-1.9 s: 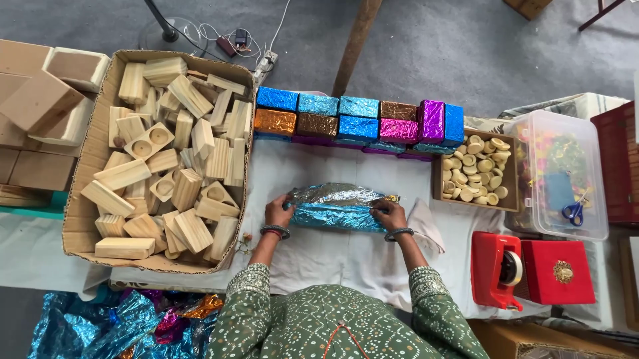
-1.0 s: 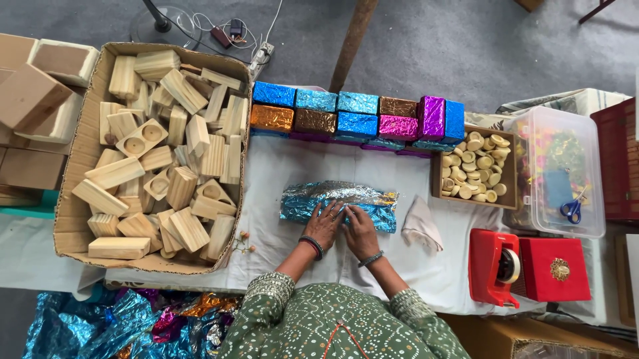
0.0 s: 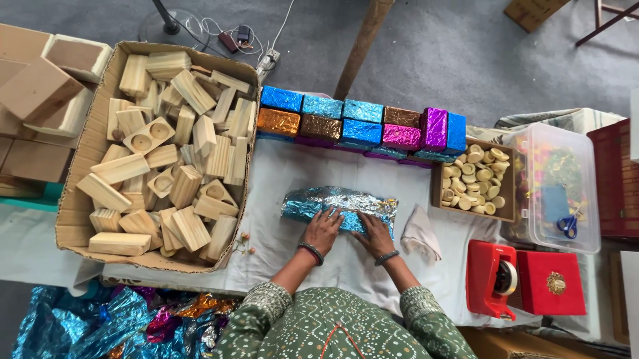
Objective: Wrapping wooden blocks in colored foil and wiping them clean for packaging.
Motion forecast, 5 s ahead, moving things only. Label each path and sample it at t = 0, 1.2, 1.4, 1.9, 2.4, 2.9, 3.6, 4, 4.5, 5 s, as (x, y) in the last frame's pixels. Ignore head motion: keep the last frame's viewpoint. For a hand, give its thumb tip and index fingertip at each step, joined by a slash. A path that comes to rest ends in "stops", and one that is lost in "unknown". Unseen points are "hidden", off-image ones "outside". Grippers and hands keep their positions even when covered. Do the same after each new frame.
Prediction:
left hand: (335, 228)/(342, 214) (336, 223)/(341, 217) (336, 224)/(340, 216) (327, 220)/(326, 206) (326, 216)/(328, 217) (293, 230)/(297, 230) (341, 229)/(342, 227) (338, 227)/(341, 227) (334, 227)/(334, 214) (346, 246)/(348, 219)
right hand: (351, 233)/(358, 209) (347, 215)/(348, 213) (348, 220)/(349, 216) (349, 224)/(348, 220) (349, 234)/(351, 220) (351, 232)/(355, 230) (371, 232)/(378, 213) (390, 228)/(388, 216) (352, 226)/(355, 209) (355, 215)/(353, 208)

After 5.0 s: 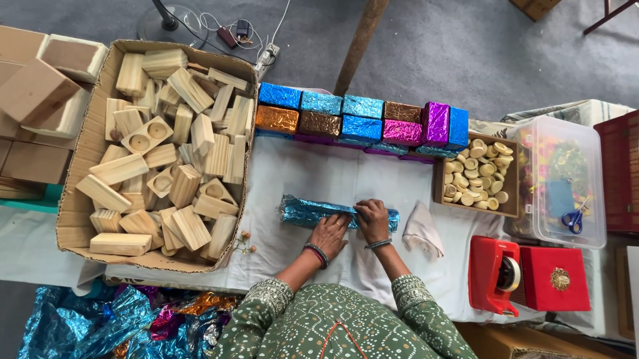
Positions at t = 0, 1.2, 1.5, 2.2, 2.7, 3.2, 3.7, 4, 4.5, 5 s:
left hand: (347, 244)/(349, 216) (336, 225)/(338, 223) (336, 226)/(338, 224) (338, 228)/(339, 225) (335, 229)/(336, 226) (306, 230)/(302, 216) (289, 213)/(297, 210) (299, 221)/(306, 201) (303, 232)/(302, 234) (334, 220)/(334, 218)
right hand: (356, 213)/(354, 206) (371, 233)/(370, 229) (360, 223)/(366, 205) (350, 226)/(358, 203) (342, 202)/(344, 192) (343, 204)/(345, 195) stops

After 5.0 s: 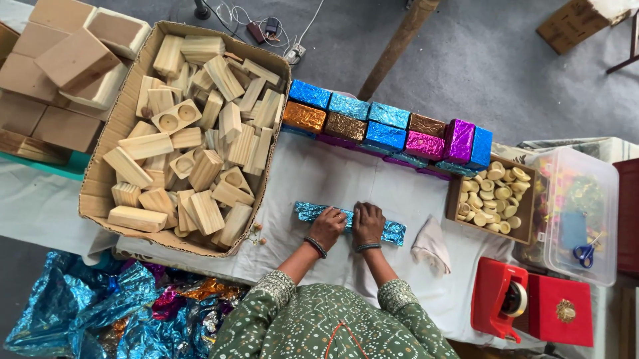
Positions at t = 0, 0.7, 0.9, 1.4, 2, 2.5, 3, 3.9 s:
left hand: (343, 224)/(344, 221) (337, 218)/(339, 217) (328, 226)/(330, 202) (306, 221)/(309, 210) (317, 224)/(314, 213) (316, 216)/(315, 211) (318, 214)/(315, 208) (309, 215)/(305, 209)
right hand: (356, 209)/(358, 202) (347, 224)/(348, 210) (346, 224)/(345, 211) (350, 229)/(335, 216) (349, 229)/(335, 218) (338, 230)/(336, 216) (342, 226)/(335, 215) (343, 230)/(335, 221)

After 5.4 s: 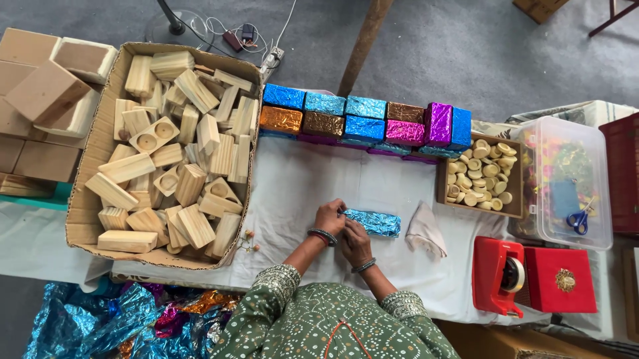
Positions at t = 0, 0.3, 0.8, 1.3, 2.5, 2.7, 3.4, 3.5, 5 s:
left hand: (343, 213)/(344, 208) (350, 213)/(347, 211) (332, 222)/(329, 195) (340, 231)/(343, 195) (328, 224)/(332, 210) (328, 222)/(332, 211) (342, 226)/(343, 198) (347, 226)/(345, 195) (349, 219)/(349, 202)
right hand: (344, 235)/(340, 223) (352, 222)/(361, 215) (352, 218)/(356, 214) (356, 216)/(358, 214) (355, 215)/(356, 212) (354, 216)/(355, 212) (356, 216)/(358, 214) (357, 217)/(358, 214) (353, 230)/(357, 213)

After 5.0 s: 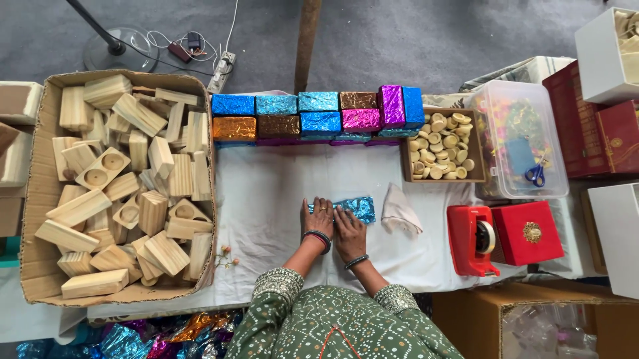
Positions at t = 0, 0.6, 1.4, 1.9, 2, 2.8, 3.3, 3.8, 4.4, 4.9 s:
left hand: (330, 215)/(327, 198) (338, 221)/(337, 193) stops
right hand: (334, 226)/(335, 209) (358, 204)/(356, 194) (355, 226)/(353, 212) (361, 228)/(360, 213) (357, 224)/(354, 208) (357, 215)/(354, 208) (361, 216)/(360, 212) (363, 215)/(361, 210) (363, 209)/(362, 204) (357, 204)/(355, 199)

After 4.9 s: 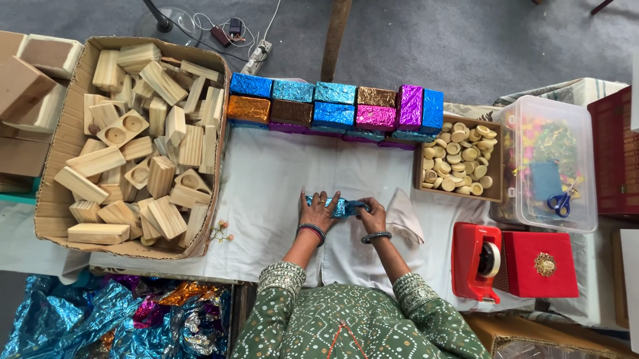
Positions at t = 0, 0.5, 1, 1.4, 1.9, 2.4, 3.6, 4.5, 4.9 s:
light blue foil wrapping a block: (334, 207) (330, 207) (331, 203) (332, 205) (331, 206) (321, 208) stops
left hand: (339, 220)/(339, 190) (340, 217)/(339, 190) (342, 205)/(331, 194) (329, 200)/(329, 194) (328, 203)/(329, 196) (309, 214)/(306, 201) (308, 220)/(314, 204) (308, 215)/(307, 214) (310, 210)/(314, 202)
right hand: (358, 206)/(358, 201) (343, 206)/(346, 198) (342, 208)/(343, 195) (345, 214)/(344, 200) (332, 210)/(332, 201) stops

